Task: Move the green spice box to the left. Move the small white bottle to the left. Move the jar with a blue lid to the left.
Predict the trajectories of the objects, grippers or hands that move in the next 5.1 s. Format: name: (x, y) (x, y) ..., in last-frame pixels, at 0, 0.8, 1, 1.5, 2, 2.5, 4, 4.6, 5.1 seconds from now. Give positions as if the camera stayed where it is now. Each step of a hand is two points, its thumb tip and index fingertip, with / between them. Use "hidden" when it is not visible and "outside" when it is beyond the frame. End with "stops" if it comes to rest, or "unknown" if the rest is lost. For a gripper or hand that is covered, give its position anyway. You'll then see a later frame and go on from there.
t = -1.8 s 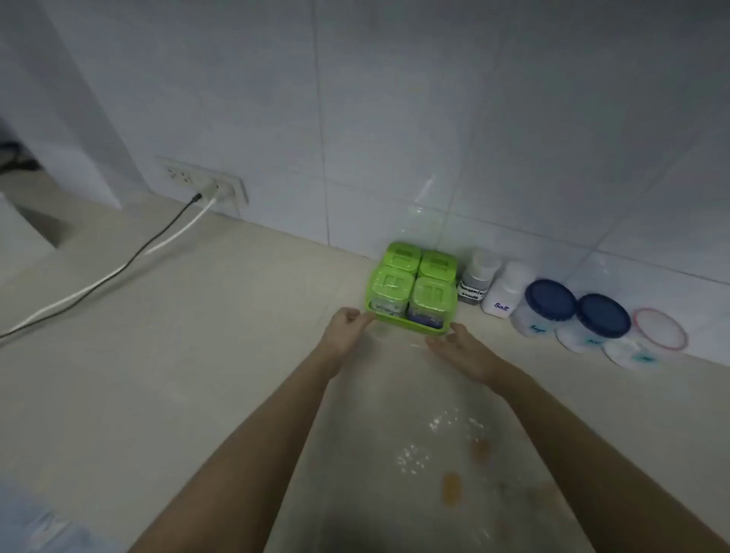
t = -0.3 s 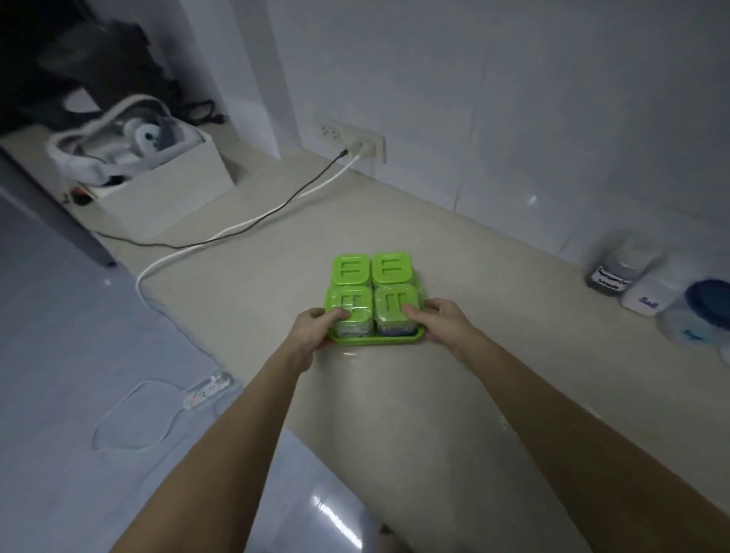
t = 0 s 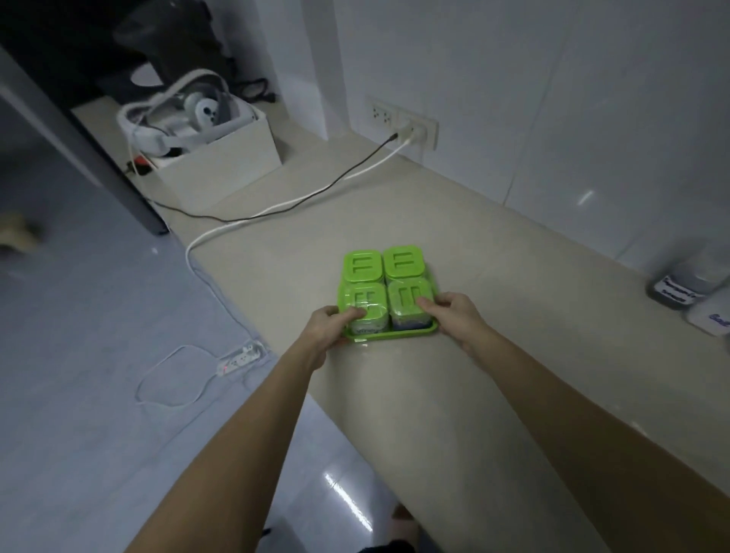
small white bottle with dark label: (690, 279) (690, 279) (707, 287) (661, 279) (484, 263) (456, 255) stops
small white salt bottle: (714, 310) (714, 310) outside (705, 294) (518, 266) (494, 254) stops
jar with blue lid: outside outside outside outside outside outside outside (514, 314) (470, 299)
jar with blue lid: outside outside outside outside outside outside outside (584, 324) (512, 301)
left hand: (364, 311)/(356, 315) (694, 288)/(711, 249) (723, 301)/outside (668, 274)/(676, 244) (493, 258)/(488, 232) (488, 248)/(469, 220) outside (537, 334)/(507, 288) (483, 319)/(456, 280)
right hand: (417, 299)/(426, 302) outside outside (719, 289)/outside (526, 262)/(528, 232) (521, 267)/(528, 231) outside (598, 347)/(613, 293) (513, 317)/(524, 280)

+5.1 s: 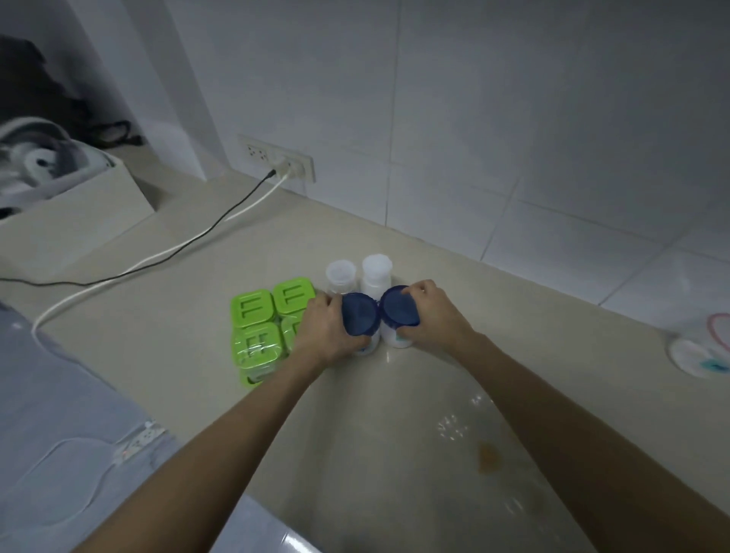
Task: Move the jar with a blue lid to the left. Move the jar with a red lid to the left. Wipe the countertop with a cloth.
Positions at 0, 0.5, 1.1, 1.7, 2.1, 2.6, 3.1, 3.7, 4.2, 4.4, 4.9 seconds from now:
jar with red lid: (704, 348) (704, 348) (704, 348) (693, 346) (664, 359) (503, 359) (385, 356) (370, 360) stops
left hand: (371, 340)/(343, 306) (372, 334)/(349, 304) (509, 366)/(504, 349) (655, 402)/(625, 367) (623, 386)/(591, 361) (440, 420)/(426, 397) (339, 444)/(332, 427) outside/(498, 542) outside outside outside
right hand: (398, 331)/(404, 294) (398, 322)/(399, 285) (578, 368)/(588, 338) (705, 355)/outside (683, 378)/(713, 337) (507, 393)/(521, 338) (365, 392)/(391, 340) outside/(570, 520) outside outside outside

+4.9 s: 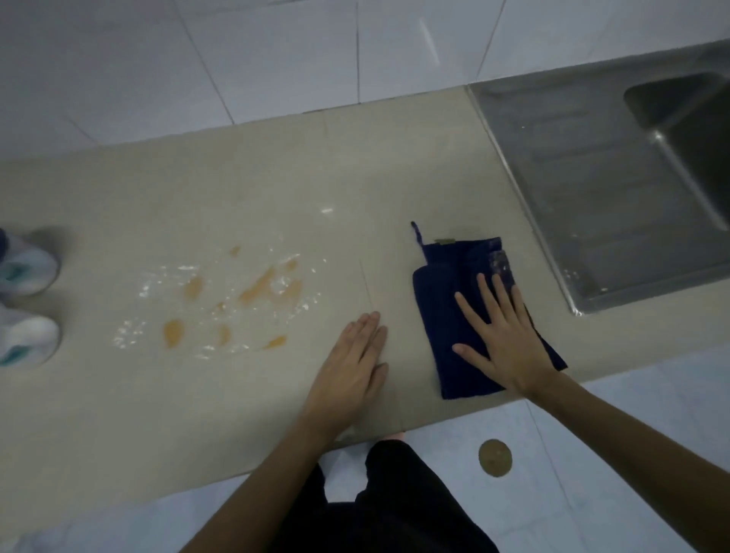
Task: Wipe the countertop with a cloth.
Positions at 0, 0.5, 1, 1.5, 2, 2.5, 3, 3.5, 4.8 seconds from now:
dark blue cloth: (473, 317) (365, 321) (276, 319) (290, 320) (252, 307) (169, 337) (195, 307) (281, 255) (320, 289)
left hand: (384, 363)/(380, 326) (239, 392)/(236, 356) (112, 401)/(107, 369) (101, 402)/(89, 368) (110, 404)/(80, 366) (102, 399)/(70, 368) (105, 398)/(66, 367) (112, 397)/(77, 369) (165, 355)/(140, 318)
right hand: (456, 340)/(463, 292) (322, 351)/(336, 301) (242, 341)/(247, 314) (254, 342)/(254, 321) (223, 322)/(222, 303) (130, 363)/(125, 334) (139, 325)/(149, 300) (235, 266)/(249, 244) (309, 304)/(291, 280)

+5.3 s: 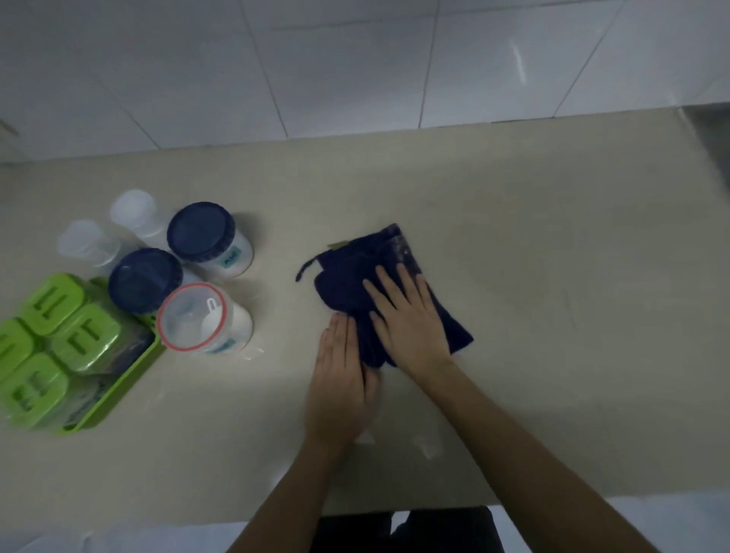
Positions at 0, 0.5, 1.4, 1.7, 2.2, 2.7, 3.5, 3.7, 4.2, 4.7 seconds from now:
dark blue cloth: (382, 296) (514, 291) (431, 309) (500, 341) (444, 362) (416, 339) (391, 354) (526, 350) (396, 349) (512, 375)
left hand: (373, 362)/(359, 321) (371, 361)/(352, 321) (370, 362)/(350, 320) (367, 362)/(349, 322) (369, 361)/(349, 323) (363, 360)/(347, 323) (291, 391)/(273, 355) (293, 392)/(275, 356) (293, 391)/(278, 360) (422, 402)/(410, 364)
right hand: (375, 312)/(372, 283) (509, 304)/(504, 279) (402, 326)/(421, 291) (503, 357)/(497, 329) (442, 382)/(436, 351) (402, 357)/(400, 329) (383, 379)/(370, 353) (511, 369)/(508, 338) (381, 379)/(376, 349) (522, 406)/(514, 371)

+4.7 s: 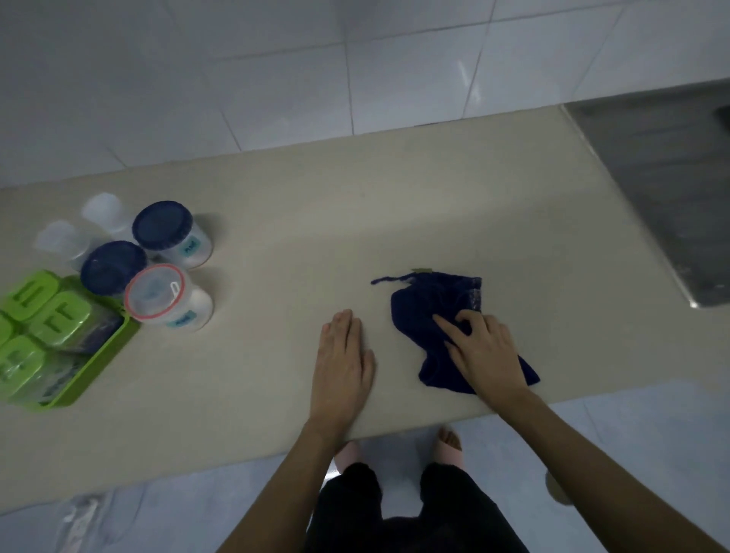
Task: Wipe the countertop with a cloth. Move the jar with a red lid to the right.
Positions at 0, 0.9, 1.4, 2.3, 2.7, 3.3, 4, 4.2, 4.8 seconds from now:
jar with red lid: (167, 296) (167, 296) (167, 296) (170, 295) (290, 250) (481, 179) (458, 117) stops
dark blue cloth: (451, 331) (555, 319) (571, 308) stops
left hand: (366, 350)/(355, 320) (457, 336)/(441, 304) (335, 340)/(319, 318) (219, 355)/(206, 333) (262, 325)/(247, 302) (423, 236)/(407, 219) (425, 216)/(405, 198) (426, 217)/(403, 199) (391, 234)/(360, 221)
right hand: (452, 348)/(443, 318) (577, 323)/(572, 295) (399, 320)/(402, 294) (167, 329)/(174, 275) (277, 276)/(293, 232) (470, 192)/(497, 156) (448, 125)/(470, 93) (447, 124)/(467, 91) (434, 237)/(422, 201)

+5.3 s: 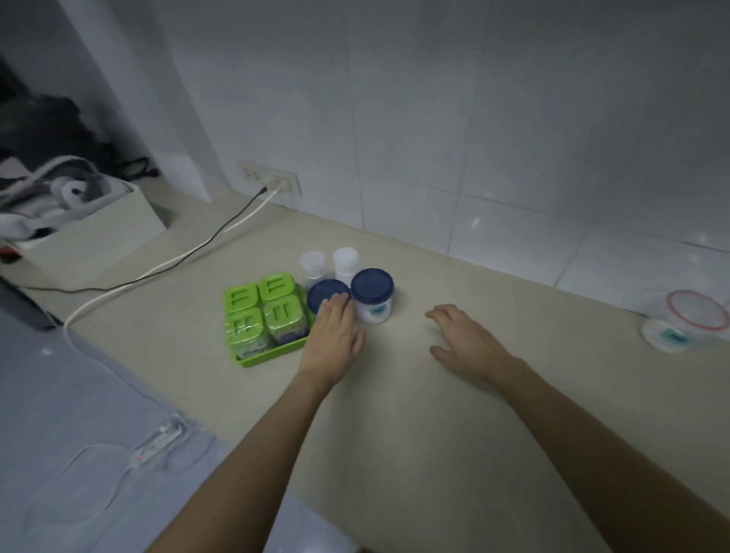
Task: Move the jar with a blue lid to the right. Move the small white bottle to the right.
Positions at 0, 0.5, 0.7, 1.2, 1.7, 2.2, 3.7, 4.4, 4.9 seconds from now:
small white bottle with dark label: (314, 268) (314, 268) (314, 268) (314, 268) (314, 268) (314, 268) (314, 268) (325, 277) (443, 260)
small white salt bottle: (346, 263) (346, 263) (346, 263) (346, 263) (346, 263) (346, 263) (346, 263) (351, 269) (499, 271)
jar with blue lid: (327, 296) (336, 306) (338, 310) (457, 337) (555, 331) (568, 300) (580, 289) stops
jar with blue lid: (373, 294) (370, 293) (371, 292) (521, 324) (613, 340) (614, 310) (627, 311) stops
left hand: (359, 333)/(347, 312) (337, 311)/(318, 290) (339, 314)/(319, 290) (473, 346)/(460, 308) (588, 346)/(563, 310) (600, 313)/(572, 278) (371, 290)/(369, 280) (330, 270)/(326, 252) (448, 254)/(445, 238)
right hand: (433, 345)/(429, 312) (355, 303)/(378, 260) (353, 302)/(366, 268) (505, 327)/(532, 296) (617, 348)/(640, 322) (621, 313)/(644, 293) (440, 330)/(442, 310) (349, 269)/(352, 239) (497, 260)/(508, 241)

